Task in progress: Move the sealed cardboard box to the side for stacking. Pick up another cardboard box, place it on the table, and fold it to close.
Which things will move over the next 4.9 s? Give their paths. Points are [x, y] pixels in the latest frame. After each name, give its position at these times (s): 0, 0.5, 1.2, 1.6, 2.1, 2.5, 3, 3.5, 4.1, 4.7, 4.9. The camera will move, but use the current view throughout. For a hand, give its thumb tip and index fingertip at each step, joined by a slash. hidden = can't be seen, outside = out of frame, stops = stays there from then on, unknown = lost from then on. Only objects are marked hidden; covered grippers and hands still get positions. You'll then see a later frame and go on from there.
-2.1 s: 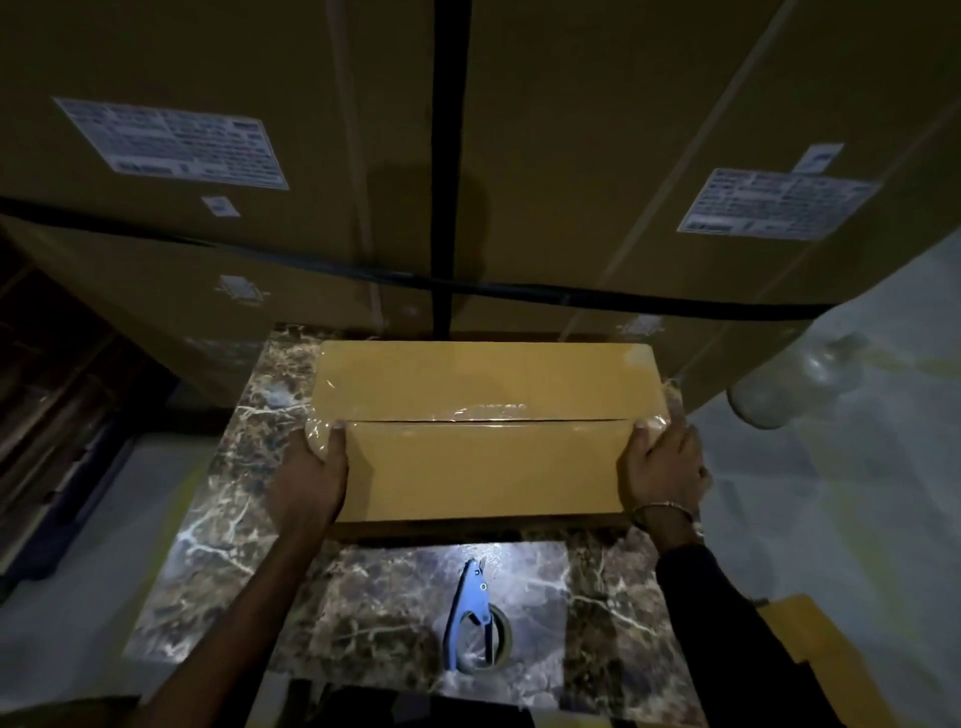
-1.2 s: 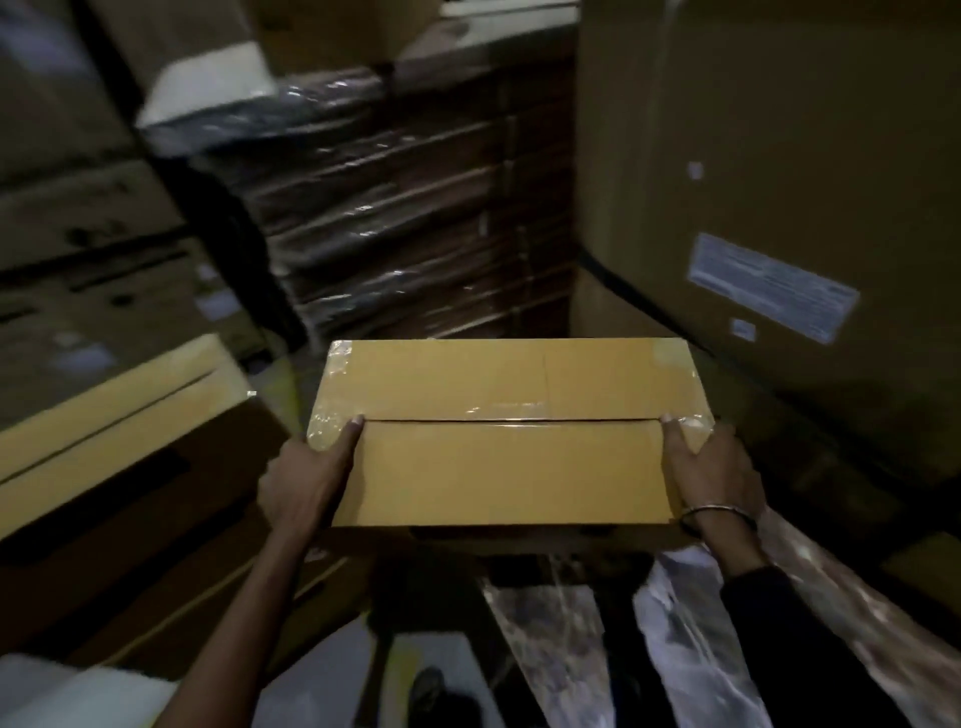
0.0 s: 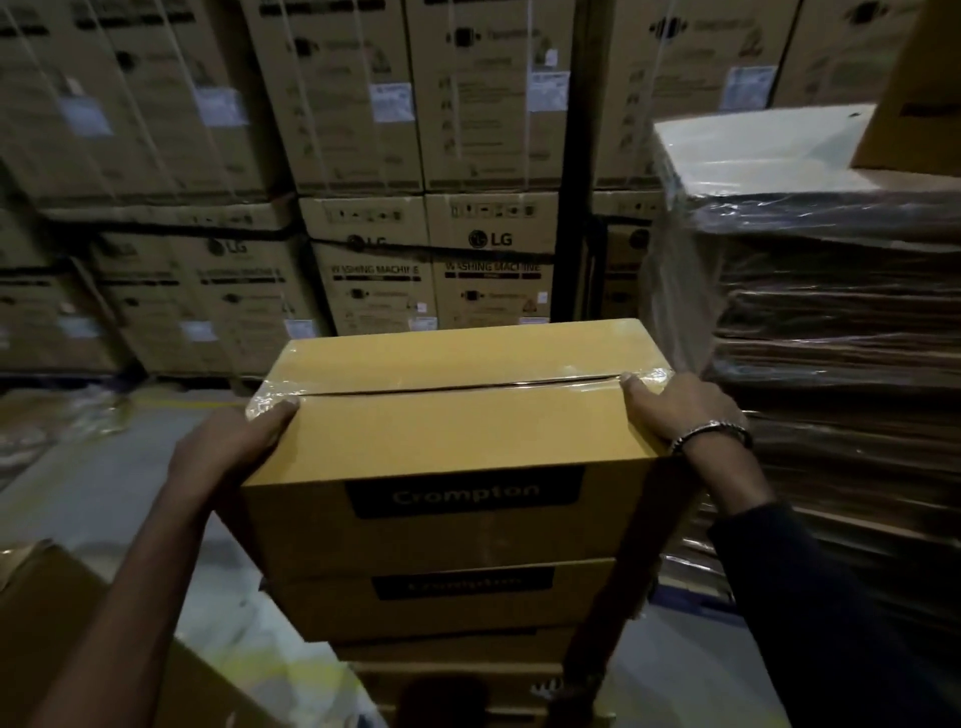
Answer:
left hand: [300, 393]/[263, 427] [525, 381]/[505, 360] unknown
right hand: [629, 372]/[671, 400] [685, 387]/[713, 389] unknown

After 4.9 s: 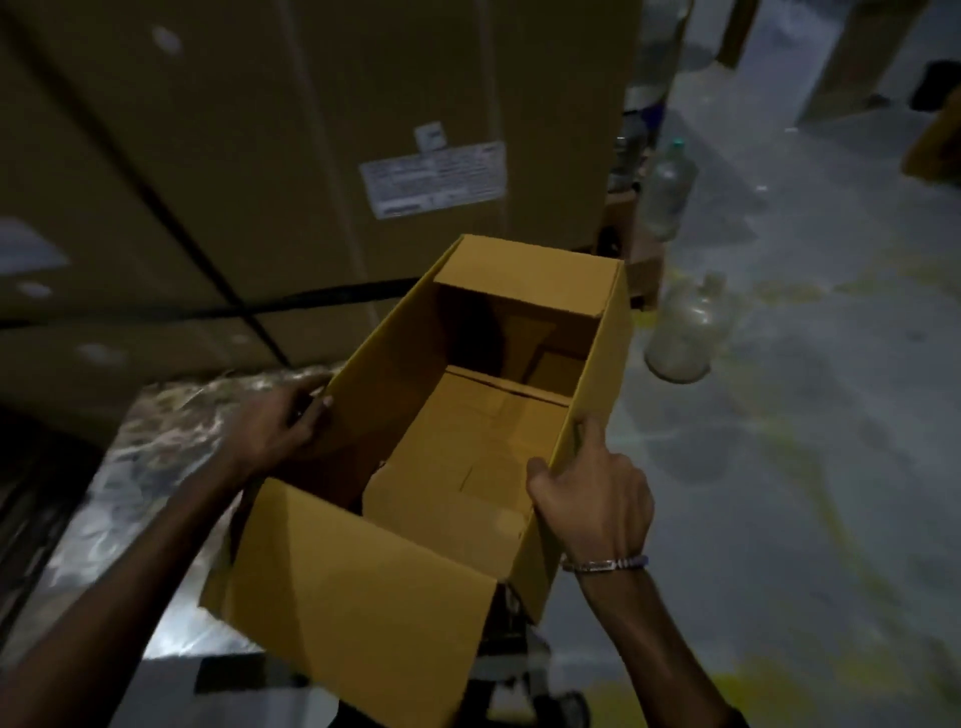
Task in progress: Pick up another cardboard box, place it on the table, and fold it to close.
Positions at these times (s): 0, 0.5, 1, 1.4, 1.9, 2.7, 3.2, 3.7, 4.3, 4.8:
plain brown cardboard box: [443, 450] [226, 426] [211, 436] [207, 444] [201, 442] [239, 438] [219, 413] [256, 416] [265, 423] [252, 432]
left hand: [337, 393]/[338, 371] [125, 354]/[140, 307] [113, 379]/[132, 345] [16, 476]/[13, 469] outside [46, 508]/[50, 513] [6, 450]/outside [95, 447]/[70, 463] [75, 445]/[55, 454] [65, 465]/[37, 471]
right hand: [540, 451]/[583, 410] [189, 485]/[218, 513] [95, 499]/[120, 508] [240, 414]/[271, 413] [298, 425]/[338, 382] [355, 415]/[391, 409] [355, 321]/[359, 360] [318, 315]/[356, 304] [344, 313]/[373, 312] [344, 335]/[331, 315]

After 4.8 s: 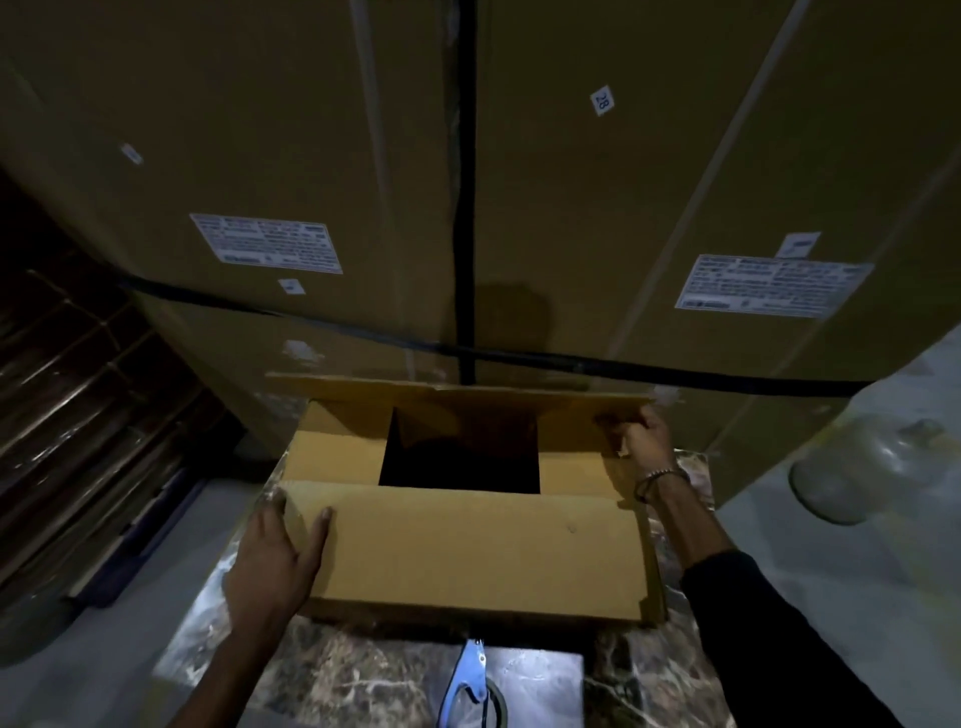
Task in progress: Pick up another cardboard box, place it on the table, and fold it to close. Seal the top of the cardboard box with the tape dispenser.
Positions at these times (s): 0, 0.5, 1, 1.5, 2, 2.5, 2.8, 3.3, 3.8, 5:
plain brown cardboard box: [466, 498] [467, 497] [463, 498] [451, 502] [437, 502] [460, 496] stops
blue tape dispenser: [471, 691] [471, 691] [471, 691] [468, 685] [409, 688] [387, 540] [373, 509] [330, 451] [334, 458] [331, 461]
left hand: [326, 512]/[279, 498] [355, 504]/[331, 470] [419, 510]/[407, 472] [396, 531]/[395, 486] [365, 506]/[404, 512] [326, 505]/[344, 508] [313, 487]/[328, 485] [268, 443]/[274, 449] [268, 463]/[275, 473] [282, 461]/[298, 471]
right hand: [617, 433]/[607, 406] [591, 502]/[607, 464] [480, 667]/[481, 670] [431, 705]/[451, 718] [407, 704]/[423, 707] [380, 547]/[398, 541] [371, 502]/[386, 507] [314, 429]/[351, 451] [309, 436]/[347, 454] [311, 443]/[350, 459]

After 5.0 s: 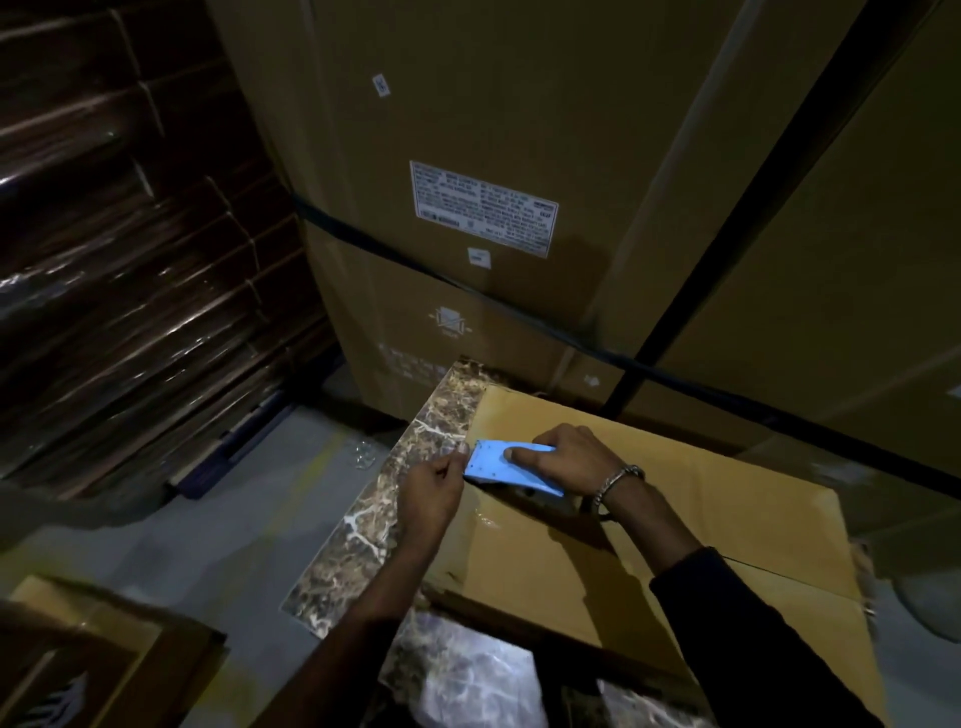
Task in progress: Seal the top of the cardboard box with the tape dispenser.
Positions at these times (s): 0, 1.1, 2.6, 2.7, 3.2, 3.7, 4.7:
blue tape dispenser: [518, 468] [635, 512] [784, 572] [791, 576] [910, 607] [913, 616] outside
left hand: [459, 450]/[465, 461] [512, 462]/[458, 433] [660, 508]/[623, 464] [660, 512]/[630, 468] [655, 511]/[633, 465] [748, 557]/[728, 506] [813, 583]/[791, 526]
right hand: [508, 446]/[544, 474] [600, 485]/[629, 504] [714, 534]/[750, 556] [715, 533]/[753, 559] [819, 560]/[849, 585] [798, 557]/[851, 579] [892, 588]/[946, 621]

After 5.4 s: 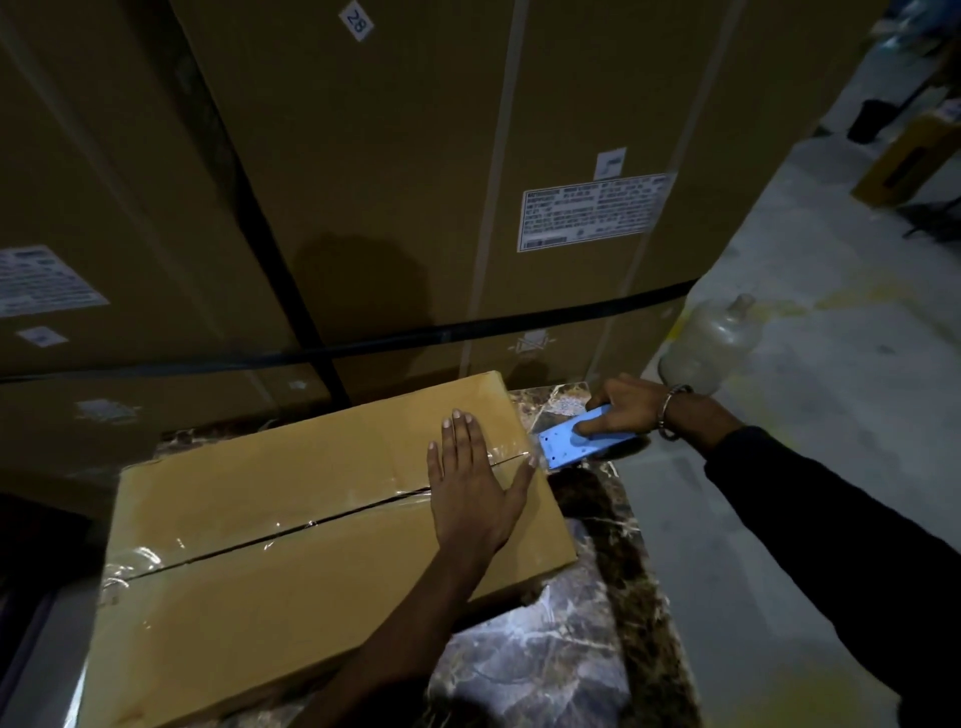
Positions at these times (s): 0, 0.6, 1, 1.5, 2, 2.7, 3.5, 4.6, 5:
plain brown cardboard box: [323, 540] [323, 540] [323, 540] [323, 540] [323, 540] [323, 540] [338, 535] [335, 547] [313, 619]
blue tape dispenser: [586, 438] [593, 456] [594, 473] [587, 541] [575, 575] [575, 575] [575, 575] [588, 545] [577, 527]
left hand: [527, 459]/[466, 419] [529, 460]/[468, 419] [529, 460]/[468, 421] [574, 495]/[531, 438] [513, 499]/[486, 454] [332, 536]/[287, 504] [159, 537]/[109, 583] [446, 444]/[402, 397] [419, 506]/[367, 458]
right hand: [574, 425]/[600, 431] [564, 438]/[597, 448] [584, 459]/[613, 486] [563, 565]/[572, 557] [504, 454]/[525, 418] [455, 483]/[478, 438] [460, 466]/[513, 431] [557, 575]/[565, 568] [579, 542]/[585, 551]

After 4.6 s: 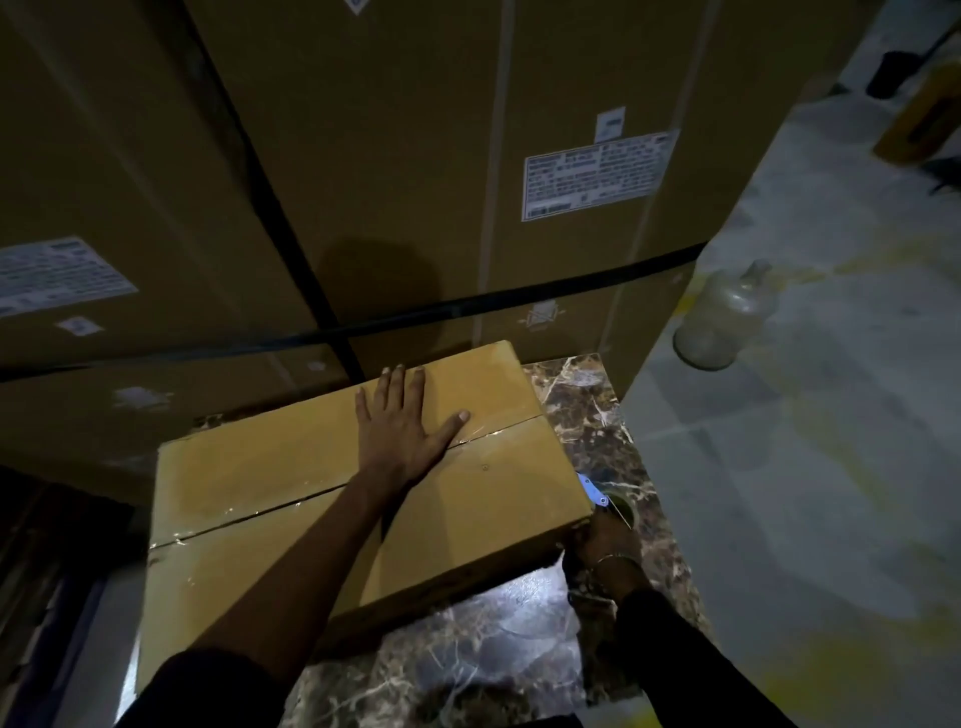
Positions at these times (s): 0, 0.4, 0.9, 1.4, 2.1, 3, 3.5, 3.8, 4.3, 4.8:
plain brown cardboard box: [360, 503] [344, 567] [354, 547] stops
blue tape dispenser: [604, 503] [591, 482] [534, 449] [542, 441] [545, 440] [497, 398] [495, 393] [493, 395] [521, 434] [519, 439]
left hand: [461, 408]/[416, 367] [438, 467]/[386, 425] [490, 392]/[513, 425] [501, 420]/[512, 418] [496, 424]/[508, 421] [460, 360]/[461, 363] [462, 367]/[451, 381] [471, 372]/[462, 397] [469, 370]/[456, 396] [496, 398]/[473, 369]
right hand: [575, 534]/[582, 529] [595, 500]/[600, 508] [556, 453]/[555, 460] [565, 443]/[557, 450] [561, 436]/[555, 445] [514, 393]/[520, 417] [508, 385]/[515, 416] [506, 382]/[511, 417] [539, 413]/[551, 448] [532, 412]/[545, 443]

